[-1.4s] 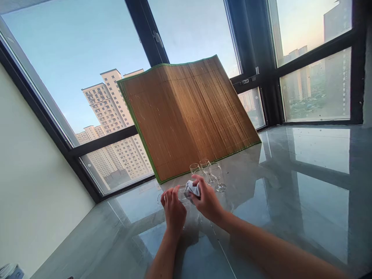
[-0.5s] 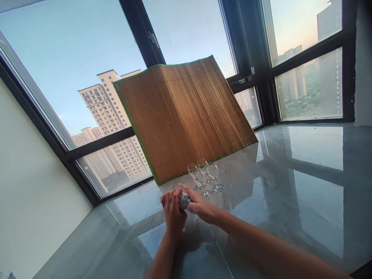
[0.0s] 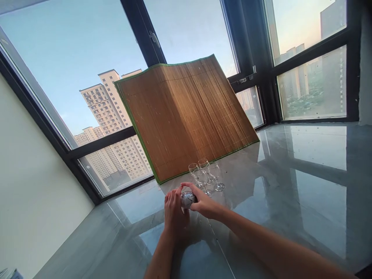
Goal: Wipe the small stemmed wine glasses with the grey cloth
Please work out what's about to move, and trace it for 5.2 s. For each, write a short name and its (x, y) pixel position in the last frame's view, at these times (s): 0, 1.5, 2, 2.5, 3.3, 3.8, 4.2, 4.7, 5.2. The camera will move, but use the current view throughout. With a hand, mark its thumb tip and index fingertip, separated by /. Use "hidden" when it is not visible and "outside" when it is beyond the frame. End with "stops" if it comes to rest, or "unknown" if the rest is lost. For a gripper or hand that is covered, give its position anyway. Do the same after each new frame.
grey cloth: (187, 199) (235, 162) hidden hidden hidden hidden hidden hidden hidden
round-bowled stemmed wine glass: (181, 198) (201, 201) (202, 199) (201, 200) (199, 199) (195, 198) (178, 196) (150, 200) (147, 204)
round-bowled stemmed wine glass: hidden (205, 180) (205, 180) (205, 180) (205, 180) (200, 183) (188, 184) (156, 190) (153, 194)
left hand: (183, 207)/(184, 189) (213, 207)/(207, 201) (215, 215)/(213, 202) (219, 214)/(211, 195) (216, 212)/(207, 195) (211, 208)/(203, 197) (198, 206)/(193, 198) (165, 209)/(162, 201) (157, 214)/(151, 209)
right hand: (193, 209)/(181, 187) (237, 163)/(231, 151) (228, 167)/(226, 167) (233, 173)/(225, 157) (232, 173)/(226, 161) stops

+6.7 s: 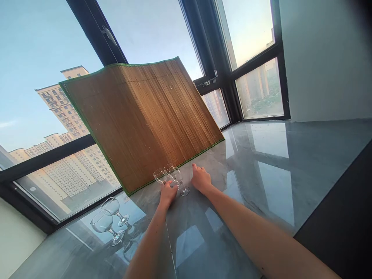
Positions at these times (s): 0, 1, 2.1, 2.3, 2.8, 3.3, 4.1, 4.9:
narrow small stemmed wine glass: hidden (161, 178) (133, 195) stops
small stemmed wine glass: (170, 172) (170, 172) (170, 172) (170, 172) (170, 172) (167, 178) (131, 208) (132, 211)

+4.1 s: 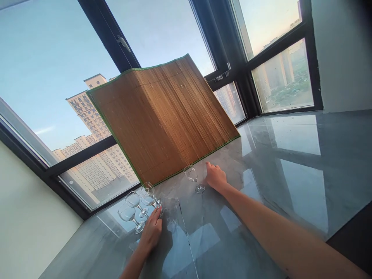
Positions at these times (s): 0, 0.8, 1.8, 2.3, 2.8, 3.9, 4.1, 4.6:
grey cloth: hidden hidden hidden hidden (222, 177) (171, 223) (170, 233) (170, 231)
small stemmed wine glass: (193, 177) (193, 178) (150, 219) stops
left hand: (160, 220)/(162, 208) (195, 190)/(190, 182) (155, 219)/(148, 211) (154, 226)/(144, 215) (154, 225)/(146, 214) (157, 222)/(148, 213) stops
right hand: (212, 175)/(207, 165) (212, 174)/(207, 165) (212, 175)/(206, 165) (204, 172)/(207, 160) (211, 183)/(206, 167) (179, 233)/(155, 192) (181, 244)/(152, 196) (184, 242)/(152, 196)

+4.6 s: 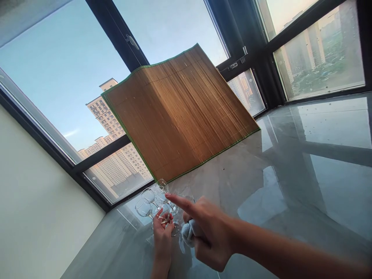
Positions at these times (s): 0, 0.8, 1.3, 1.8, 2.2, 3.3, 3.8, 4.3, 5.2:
grey cloth: (189, 232) (201, 186) (172, 187) (188, 182) (187, 185) (187, 195) (189, 197) (185, 195) (195, 196)
small stemmed wine glass: (167, 215) (189, 194) (171, 195) (180, 198) (179, 198) (177, 204) (181, 204) (176, 204) (170, 197)
left hand: (174, 218)/(164, 209) (190, 198)/(184, 187) (186, 202)/(186, 194) (189, 203)/(186, 190) (187, 202)/(183, 190) (189, 202)/(187, 190) (191, 202)/(187, 192) (189, 202)/(187, 192) (184, 195)/(179, 190)
right hand: (205, 245)/(168, 195) (201, 186)/(201, 163) (179, 195)/(169, 176) (193, 184)/(188, 165) (189, 185)/(185, 170) (187, 188)/(182, 181) (195, 210)/(179, 186) (182, 201)/(179, 183) (197, 199)/(192, 183)

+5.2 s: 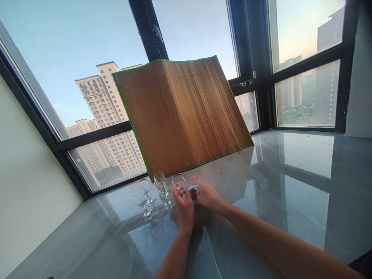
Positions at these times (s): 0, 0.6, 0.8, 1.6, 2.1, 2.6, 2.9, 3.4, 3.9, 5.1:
grey cloth: (193, 192) (194, 188) (192, 192) (203, 180) (210, 175) (217, 159) (190, 184) (193, 181) (194, 180) (187, 190)
small stemmed wine glass: (164, 193) (164, 193) (164, 193) (164, 193) (164, 193) (168, 192) (182, 190) (187, 189) (186, 189) (185, 195)
small stemmed wine glass: (180, 186) (179, 186) (181, 187) (198, 175) (203, 172) (202, 168) stops
left hand: (185, 189)/(179, 184) (186, 189)/(177, 183) (184, 190)/(178, 184) (178, 194)/(167, 189) (176, 195)/(158, 198) (178, 194)/(170, 192) (186, 192)/(185, 192) (187, 194)/(187, 188) (185, 196)/(185, 188) (186, 197)/(184, 190)
right hand: (195, 195)/(192, 180) (190, 190)/(189, 180) (188, 203)/(185, 186) (202, 185)/(202, 176) (209, 181)/(211, 170) (214, 161)/(220, 151) (192, 190)/(187, 175) (199, 183)/(194, 169) (197, 179)/(196, 171) (192, 194)/(183, 181)

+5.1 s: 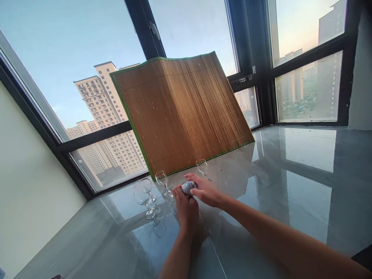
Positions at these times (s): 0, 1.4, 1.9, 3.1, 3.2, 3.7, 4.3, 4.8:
grey cloth: (188, 188) (194, 185) (193, 184) (193, 183) (194, 181) (202, 172) (192, 188) (194, 188)
small stemmed wine glass: (187, 192) (192, 191) (192, 190) (191, 189) (190, 189) (183, 187) (178, 188) (179, 189)
left hand: (188, 194)/(185, 188) (200, 192)/(191, 182) (201, 188)/(190, 181) (201, 188)/(188, 181) (201, 188)/(189, 181) (189, 184)/(180, 182) (182, 187)/(178, 184) (179, 185)/(183, 185)
right hand: (194, 191)/(184, 178) (193, 196)/(187, 177) (192, 193)/(188, 176) (194, 172)/(192, 170) (195, 171)/(193, 168) (210, 160)/(208, 157) (187, 193)/(187, 180) (198, 189)/(193, 176)

